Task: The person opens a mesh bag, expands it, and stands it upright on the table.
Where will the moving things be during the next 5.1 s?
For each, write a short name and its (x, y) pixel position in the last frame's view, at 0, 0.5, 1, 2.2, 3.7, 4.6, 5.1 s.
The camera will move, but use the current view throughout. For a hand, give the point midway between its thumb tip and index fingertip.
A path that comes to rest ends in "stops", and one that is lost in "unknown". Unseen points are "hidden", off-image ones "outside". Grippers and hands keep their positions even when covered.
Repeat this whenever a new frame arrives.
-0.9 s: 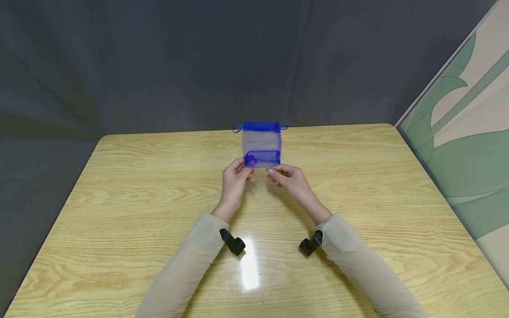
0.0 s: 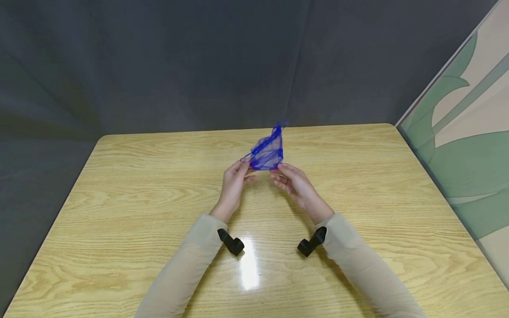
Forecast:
blue mesh drawstring bag: (268, 153) (271, 155) (274, 164) (269, 172) stops
left hand: (257, 161) (265, 168) (268, 172) (268, 173) (262, 172) stops

